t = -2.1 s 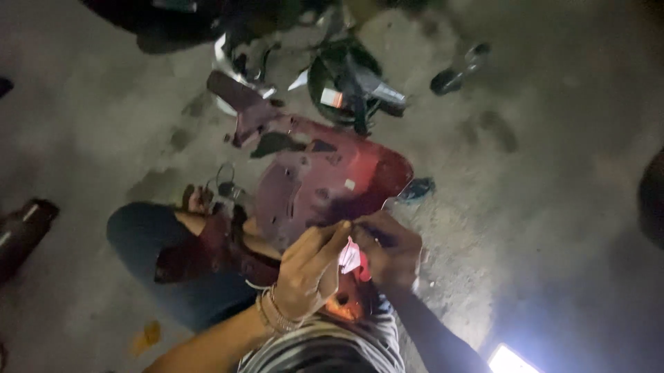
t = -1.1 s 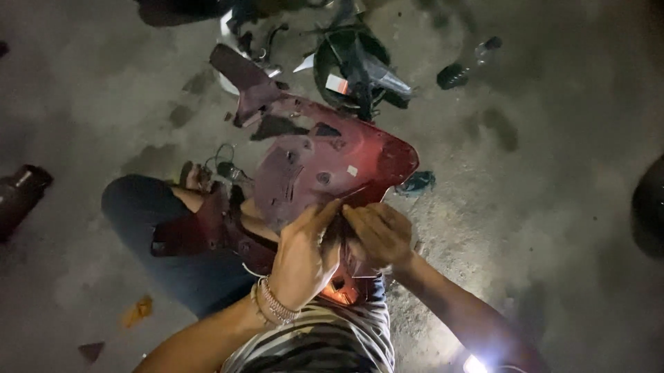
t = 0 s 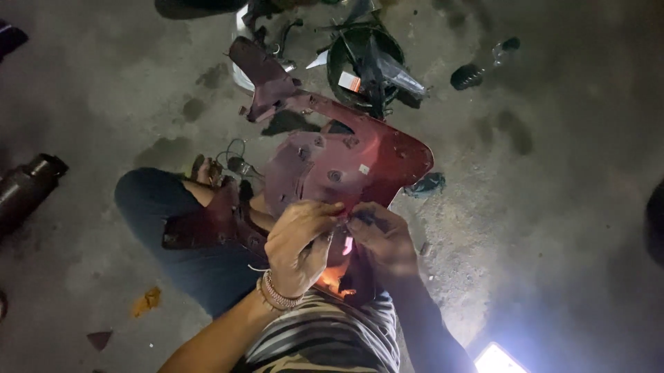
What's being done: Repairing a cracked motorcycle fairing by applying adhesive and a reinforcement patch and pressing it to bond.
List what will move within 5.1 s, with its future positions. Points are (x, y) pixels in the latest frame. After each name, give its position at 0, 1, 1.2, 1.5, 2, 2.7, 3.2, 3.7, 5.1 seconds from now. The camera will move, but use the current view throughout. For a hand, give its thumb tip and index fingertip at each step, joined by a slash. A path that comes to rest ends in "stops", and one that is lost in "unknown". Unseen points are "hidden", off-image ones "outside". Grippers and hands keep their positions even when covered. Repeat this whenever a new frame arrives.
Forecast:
small red plastic fairing piece: (340, 247) (340, 262) (348, 254) (358, 280) (367, 283) (375, 277) (356, 276) (371, 281) (362, 283)
left hand: (335, 219)/(341, 222) (322, 216)/(322, 207) (325, 221)/(322, 216) (349, 234)/(347, 230) (363, 235)/(361, 229) (368, 221)/(373, 221) (361, 221)/(364, 228) (370, 228)/(372, 236) (369, 236)/(366, 243)
right hand: (347, 224)/(353, 217) (370, 220)/(359, 219) (380, 223)/(376, 211) (383, 243)/(386, 235) (377, 255)/(382, 250) (380, 255)/(375, 247) (388, 252)/(389, 247) (381, 251)/(383, 246) (392, 248)/(397, 236)

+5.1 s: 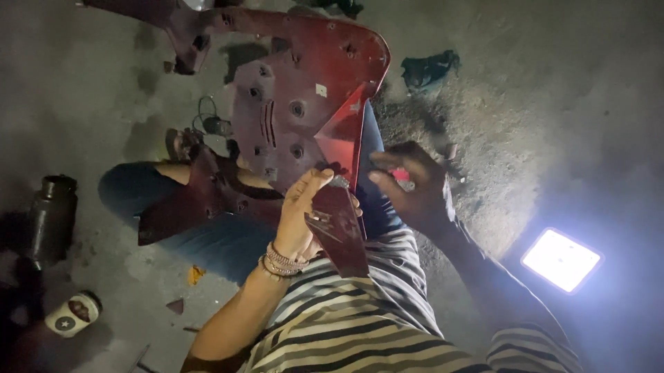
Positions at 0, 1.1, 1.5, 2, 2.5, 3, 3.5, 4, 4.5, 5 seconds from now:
left hand: (333, 173)/(332, 183) (337, 171)/(334, 182) (334, 188)/(342, 195) (336, 184)/(334, 195) (340, 181)/(337, 196) (337, 181)/(335, 192) (335, 184)/(339, 186) (339, 184)/(339, 194) (333, 183)/(333, 187) (336, 180)/(337, 186)
right hand: (371, 174)/(374, 159) (357, 194)/(361, 190) (374, 185)/(377, 188) (358, 201)/(362, 200) (357, 202)/(362, 202) (356, 199)/(359, 198) (364, 197)/(364, 195) (357, 198)/(359, 196) (371, 176)/(374, 174) (357, 196)/(361, 193)

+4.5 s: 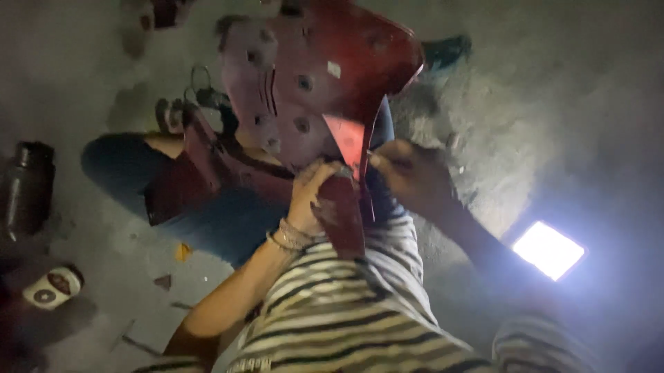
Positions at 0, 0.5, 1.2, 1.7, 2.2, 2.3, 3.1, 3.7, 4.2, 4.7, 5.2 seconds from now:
small red plastic fairing piece: (339, 213) (341, 214) (337, 214) (337, 213) (329, 208) (328, 206) (333, 204) (334, 208) (338, 218) (331, 219) (327, 221)
left hand: (337, 168)/(337, 172) (343, 165)/(343, 171) (333, 169)/(335, 174) (338, 163)/(340, 171) (326, 165)/(334, 168) (325, 166)/(336, 170) (327, 160)/(335, 161) (323, 152)/(333, 161) (313, 154)/(314, 173) (306, 153)/(309, 170) (303, 153)/(306, 166)
right hand: (378, 163)/(381, 161) (362, 182)/(366, 180) (361, 178)/(361, 177) (362, 178)/(360, 176) (366, 136)/(377, 137) (363, 159)/(368, 161) (371, 142)/(372, 147) (350, 172)/(353, 165) (341, 171)/(346, 165) (337, 180)/(337, 169) (343, 182)/(336, 167)

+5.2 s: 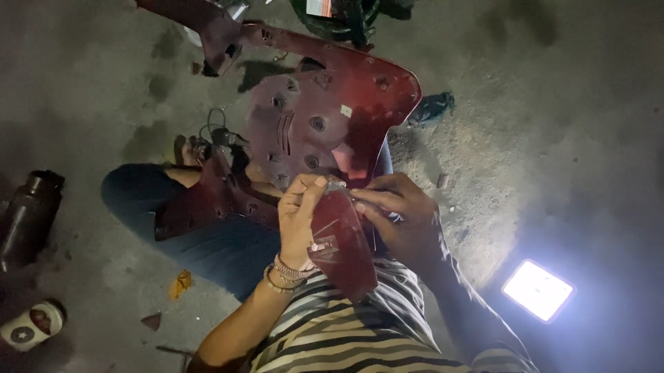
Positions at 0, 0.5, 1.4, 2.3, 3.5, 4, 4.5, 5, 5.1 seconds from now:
small red plastic fairing piece: (342, 242) (343, 241) (351, 236) (359, 243) (350, 232) stops
left hand: (322, 181)/(325, 192) (322, 181)/(327, 193) (335, 190)/(340, 185) (341, 199)/(336, 188) (330, 210)/(307, 186) (329, 210)/(319, 185) (333, 206)/(320, 176) stops
right hand: (359, 206)/(354, 192) (360, 203)/(351, 191) (360, 199)/(355, 189) (365, 192)/(366, 187) (366, 215)/(367, 211) (360, 217)/(360, 210) (361, 213)/(363, 210) stops

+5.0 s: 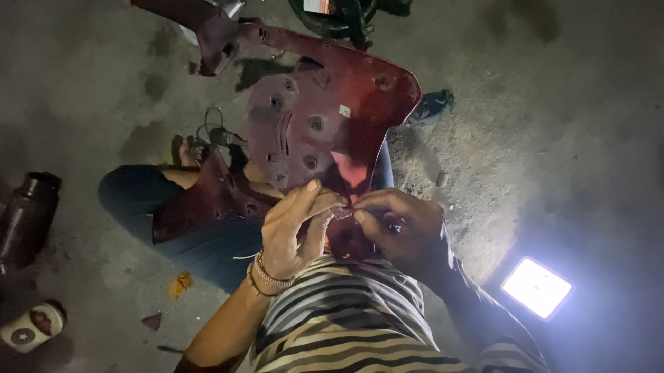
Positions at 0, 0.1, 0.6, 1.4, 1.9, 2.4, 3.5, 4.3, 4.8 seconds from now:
small red plastic fairing piece: (347, 233) (346, 233) (347, 235) (323, 243) (312, 271) (306, 275) (334, 253) (311, 262) (319, 253)
left hand: (329, 206)/(319, 179) (329, 205)/(320, 178) (329, 207)/(320, 181) (330, 217)/(333, 181) (338, 250)/(333, 168) (339, 250)/(335, 167) (327, 231)/(355, 198) (339, 233)/(324, 156) (336, 216)/(341, 184)
right hand: (358, 211)/(360, 211) (359, 212)/(360, 211) (356, 212)/(359, 213) (365, 242)/(358, 227) (382, 261)/(354, 251) (365, 255)/(353, 248) (359, 239)/(363, 239) (356, 226)/(356, 227) (359, 207)/(362, 205)

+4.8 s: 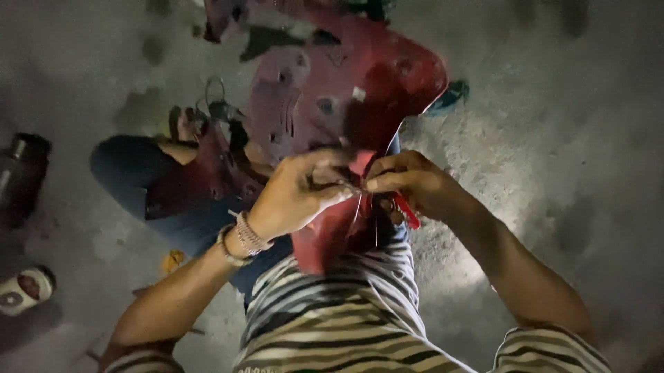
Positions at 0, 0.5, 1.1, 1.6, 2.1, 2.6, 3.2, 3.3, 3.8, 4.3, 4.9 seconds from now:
small red plastic fairing piece: (326, 233) (353, 233) (356, 233) (349, 237) (350, 236) (350, 240) (346, 230) (341, 228) (335, 233) (344, 240) (347, 237)
small red adhesive tube: (405, 210) (400, 196) (395, 178) (395, 184) (408, 183) (409, 185) (408, 182) (408, 182) (407, 179) (400, 179) (399, 179)
left hand: (347, 197)/(355, 164) (341, 181)/(341, 168) (337, 182)/(333, 170) (343, 180)/(345, 166) (355, 188)/(354, 172) (359, 195)/(359, 177) (350, 180)/(346, 168) (345, 178)/(345, 167) (340, 174)/(345, 165) (350, 182)/(349, 173) (343, 179)/(350, 175)
right hand: (371, 189)/(374, 188) (380, 163)/(374, 162) (376, 177)/(375, 168) (368, 180)/(366, 174) (372, 187)/(379, 180) (371, 199)/(382, 198) (368, 182)/(370, 183) (368, 181)/(373, 185) (376, 182)/(378, 173) (367, 185)/(369, 186) (367, 180)/(375, 183)

